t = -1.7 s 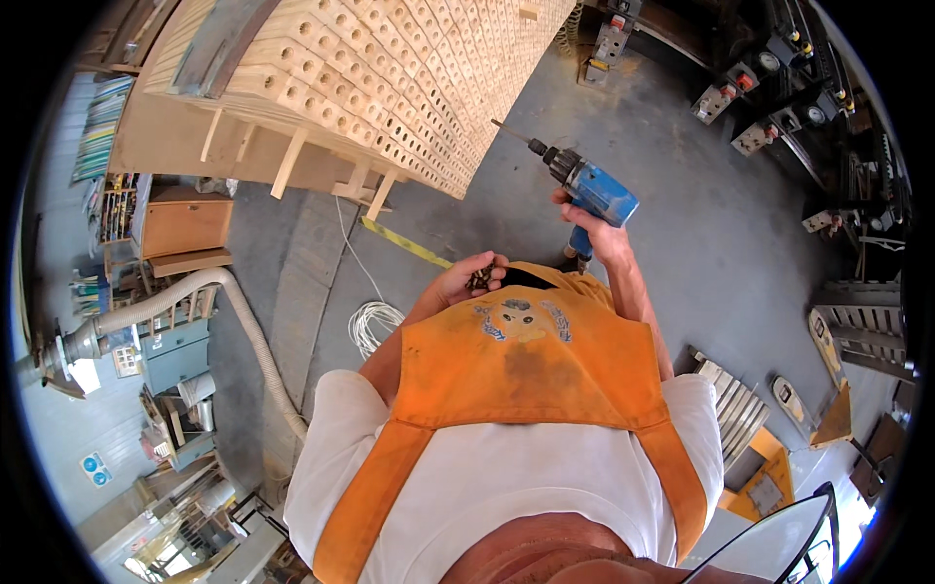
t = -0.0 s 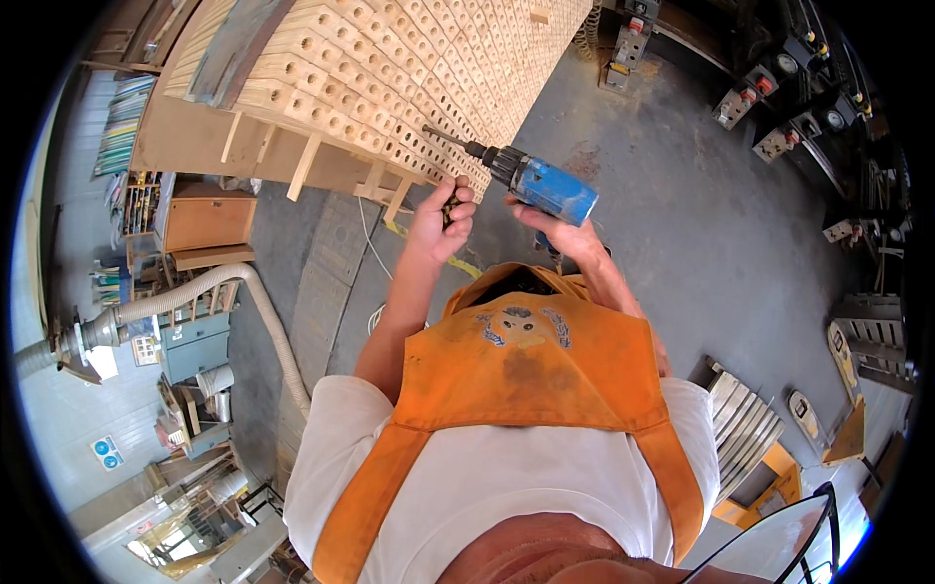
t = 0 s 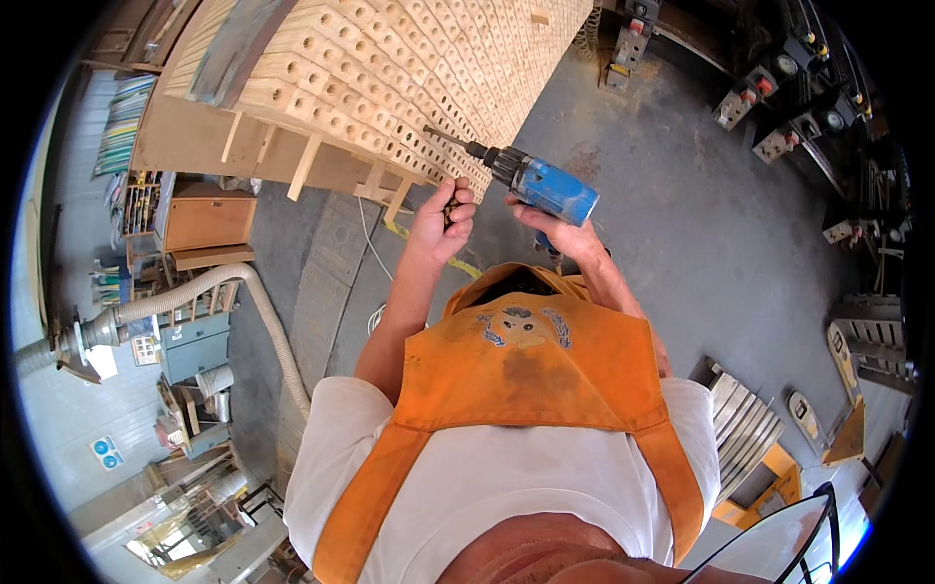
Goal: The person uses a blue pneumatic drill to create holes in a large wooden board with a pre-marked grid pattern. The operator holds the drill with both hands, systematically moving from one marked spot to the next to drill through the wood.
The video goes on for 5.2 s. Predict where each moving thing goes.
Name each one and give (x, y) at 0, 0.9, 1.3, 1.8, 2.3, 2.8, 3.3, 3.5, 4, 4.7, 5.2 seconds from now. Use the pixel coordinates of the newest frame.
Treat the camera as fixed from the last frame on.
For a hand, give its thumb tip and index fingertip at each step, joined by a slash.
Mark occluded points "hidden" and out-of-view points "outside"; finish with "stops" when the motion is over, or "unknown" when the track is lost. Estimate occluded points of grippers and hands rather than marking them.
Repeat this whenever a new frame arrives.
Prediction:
blue pneumatic drill: (544, 184) (580, 197) (583, 200) (583, 195) (550, 176) (549, 172) (584, 183) (585, 182) (562, 166) (568, 180) (601, 164)
handful of brass threaded inserts: (450, 210) (433, 184) (442, 179) (444, 173) (439, 177) (439, 201) (440, 181) (447, 169) (436, 159) (452, 189) (446, 168)
left hand: (447, 180)/(462, 184) (433, 154)/(443, 148) (441, 146)/(453, 149) (437, 138)/(450, 135) (429, 144)/(446, 146) (435, 162)/(450, 164) (427, 141)/(445, 146) (435, 131)/(451, 134) (417, 126)/(436, 118) (446, 156)/(462, 153) (429, 131)/(454, 135)
right hand: (521, 212)/(515, 194) (554, 222)/(549, 200) (560, 227)/(553, 206) (552, 222)/(546, 196) (522, 205)/(516, 186) (521, 199)/(517, 179) (559, 212)/(550, 187) (559, 212)/(552, 188) (528, 198)/(521, 175) (537, 203)/(536, 177) (576, 197)/(567, 178)

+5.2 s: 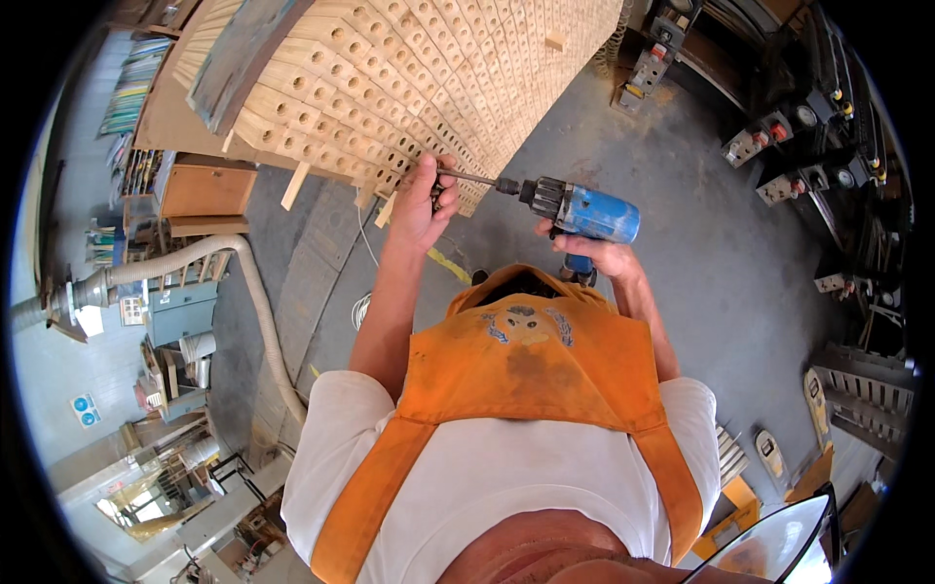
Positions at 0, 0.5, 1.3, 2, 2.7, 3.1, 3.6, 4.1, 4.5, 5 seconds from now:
blue pneumatic drill: (587, 210) (567, 209) (551, 204) (570, 214) (550, 204) (547, 203) (587, 212) (591, 208) (567, 201) (554, 193)
handful of brass threaded inserts: (435, 194) (439, 167) (453, 206) (431, 182) (443, 189) (451, 207) (444, 189) (451, 177) (447, 164) (458, 194)
left hand: (423, 155)/(447, 161) (425, 130)/(447, 122) (454, 178)/(467, 174) (422, 151)/(439, 152) (442, 158)/(457, 155) (454, 182)/(467, 177) (434, 152)/(451, 156) (446, 141)/(462, 146) (435, 127)/(454, 127) (460, 165)/(474, 162)
right hand: (558, 240)/(551, 220) (532, 231)/(532, 204) (516, 227)/(516, 204) (536, 238)/(536, 208) (518, 227)/(518, 202) (518, 227)/(514, 201) (556, 238)/(552, 214) (559, 233)/(555, 212) (531, 222)/(530, 199) (523, 216)/(521, 190)

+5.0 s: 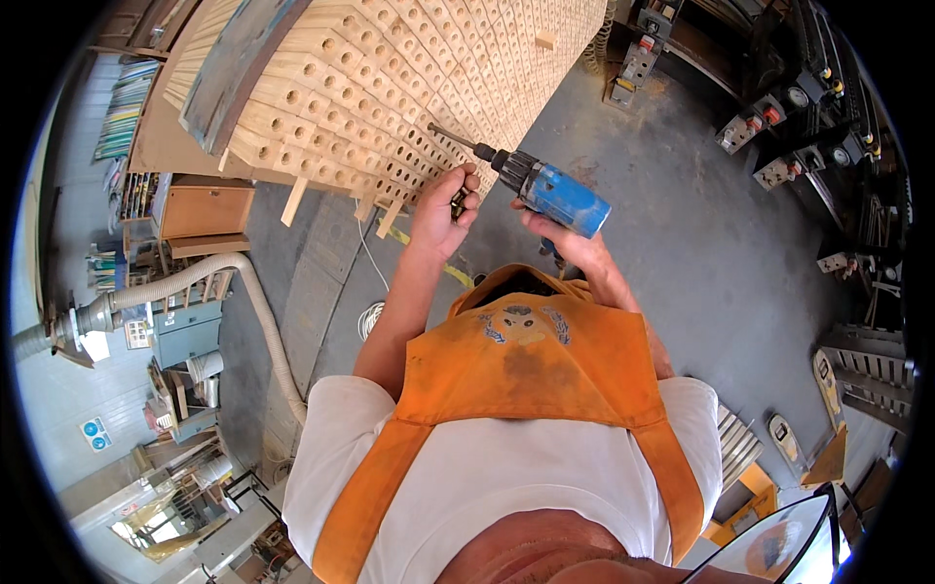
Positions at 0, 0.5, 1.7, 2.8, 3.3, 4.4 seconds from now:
blue pneumatic drill: (555, 194) (564, 204) (572, 186) (596, 209) (589, 215) (565, 177)
handful of brass threaded inserts: (459, 201) (439, 187) (445, 162) (434, 184) (441, 170) (471, 232)
left hand: (459, 172)/(473, 168) (431, 153)/(446, 146) (428, 123)/(446, 119) (425, 148)/(447, 151) (433, 132)/(453, 134) (473, 203)/(492, 206)
right hand: (526, 219)/(522, 193) (534, 224)/(536, 202) (534, 215)/(530, 192) (564, 239)/(559, 213) (550, 240)/(546, 215) (528, 208)/(522, 186)

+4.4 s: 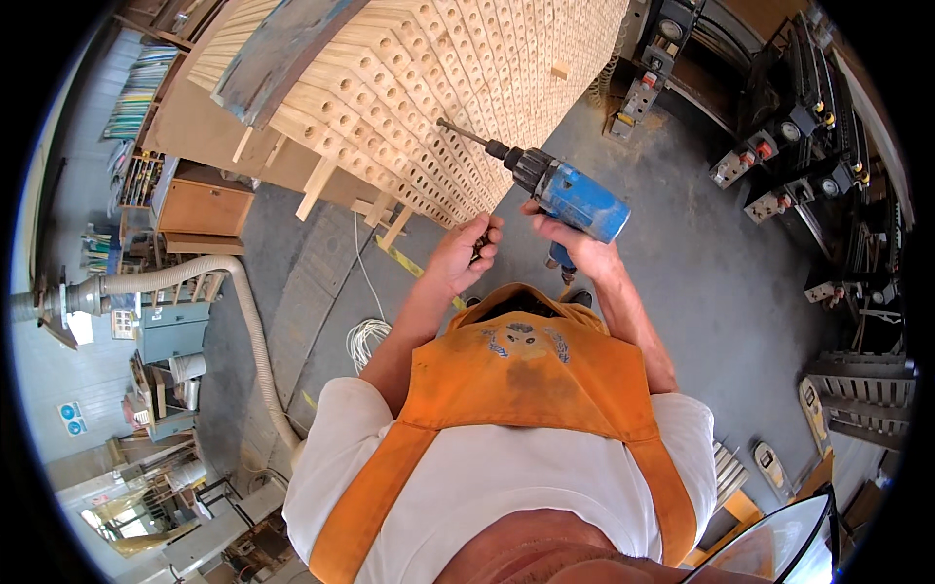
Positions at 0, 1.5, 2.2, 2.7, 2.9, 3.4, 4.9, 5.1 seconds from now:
blue pneumatic drill: (574, 196) (582, 253) (559, 264) (531, 260) (529, 254) (526, 273) (531, 243) (529, 240)
handful of brass threaded inserts: (479, 245) (408, 234) (411, 228) (409, 233) (405, 263) (387, 238) (387, 245) (371, 211)
left hand: (483, 217)/(501, 221) (394, 198)/(419, 194) (400, 190)/(427, 186) (399, 197)/(423, 199) (404, 228)/(423, 234) (386, 201)/(400, 198) (378, 211)/(397, 209) (360, 183)/(379, 180)
right hand: (539, 222)/(534, 202) (548, 284)/(540, 248) (521, 285)/(516, 255) (497, 280)/(498, 257) (493, 278)/(497, 256) (499, 286)/(501, 259) (497, 273)/(492, 244) (495, 270)/(491, 241)

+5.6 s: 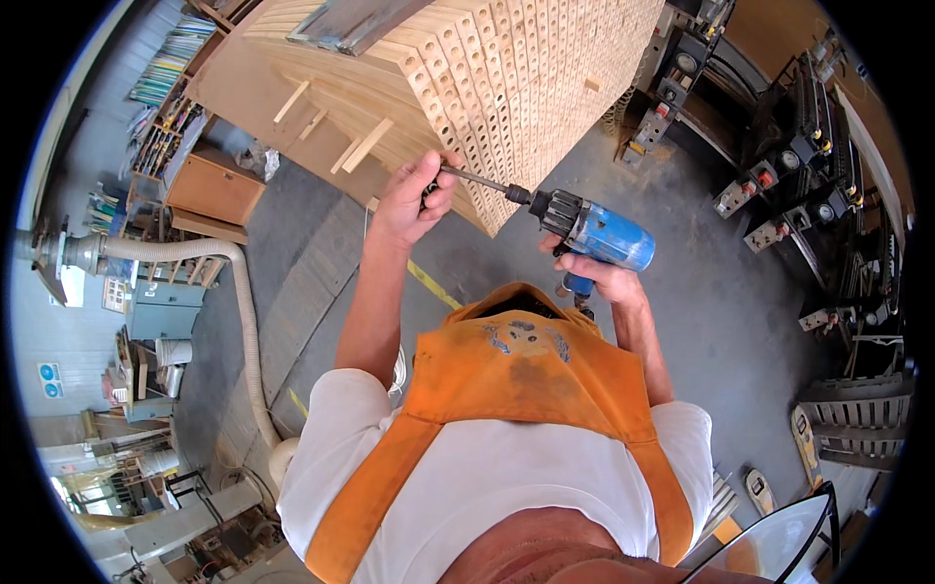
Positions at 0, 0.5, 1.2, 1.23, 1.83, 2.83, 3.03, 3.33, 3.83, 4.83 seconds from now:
blue pneumatic drill: (599, 232) (578, 222) (574, 211) (571, 210) (575, 208) (572, 222) (579, 213) (595, 230) (593, 246) (583, 191)
handful of brass threaded inserts: (430, 188) (446, 163) (414, 155) (412, 160) (420, 165) (416, 171) (422, 171) (432, 171) (449, 170) (403, 145)
left hand: (432, 155)/(457, 160) (442, 126)/(468, 129) (404, 120)/(426, 130) (404, 122)/(425, 132) (419, 129)/(435, 139) (411, 130)/(431, 135) (413, 128)/(432, 133) (427, 133)/(449, 145) (447, 129)/(469, 139) (393, 107)/(413, 110)
right hand: (564, 259)/(559, 230) (539, 243)/(539, 215) (541, 235)/(539, 211) (539, 235)/(537, 211) (535, 229)/(536, 206) (533, 239)/(535, 210) (538, 235)/(538, 208) (553, 255)/(551, 230) (550, 263)/(551, 231) (544, 220)/(542, 188)

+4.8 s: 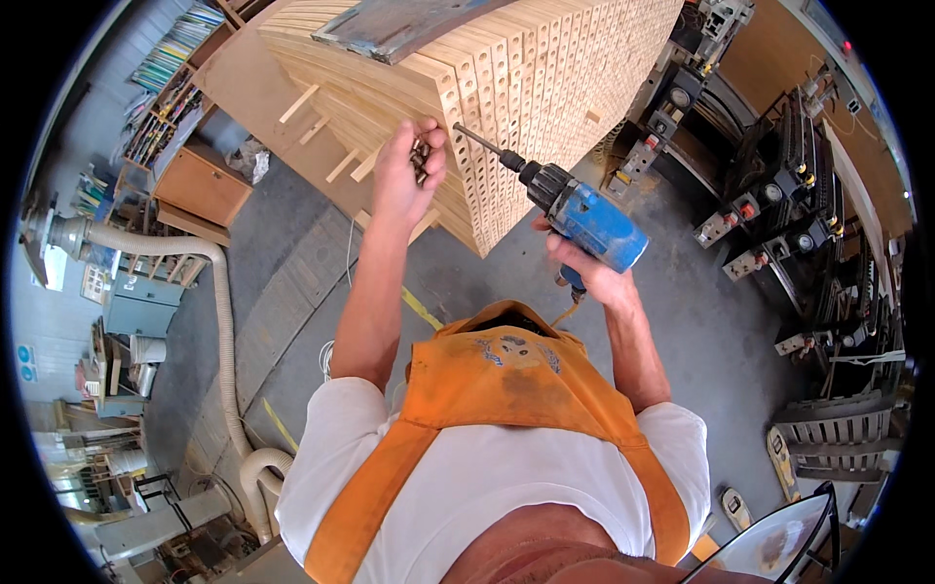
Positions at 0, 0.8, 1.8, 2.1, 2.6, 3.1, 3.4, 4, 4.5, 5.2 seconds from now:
blue pneumatic drill: (589, 219) (612, 253) (596, 221) (601, 208) (598, 208) (596, 205) (615, 243) (622, 247) (609, 199) (601, 198)
handful of brass threaded inserts: (419, 159) (452, 195) (453, 165) (409, 167) (429, 180) hidden hidden hidden hidden hidden
left hand: (414, 121)/(433, 126) (457, 146)/(479, 163) (457, 124)/(485, 121) (408, 135)/(425, 137) (431, 146)/(448, 149) (430, 123)/(447, 125) (432, 126)/(450, 130) (466, 120)/(487, 137) (411, 69)/(421, 96) (409, 71)/(421, 92)
right hand: (550, 244)/(550, 214) (573, 279)/(570, 251) (551, 238)/(549, 217) (559, 234)/(557, 210) (554, 232)/(554, 208) (553, 231)/(554, 203) (571, 258)/(574, 228) (576, 263)/(577, 231) (561, 224)/(560, 197) (559, 223)/(561, 191)

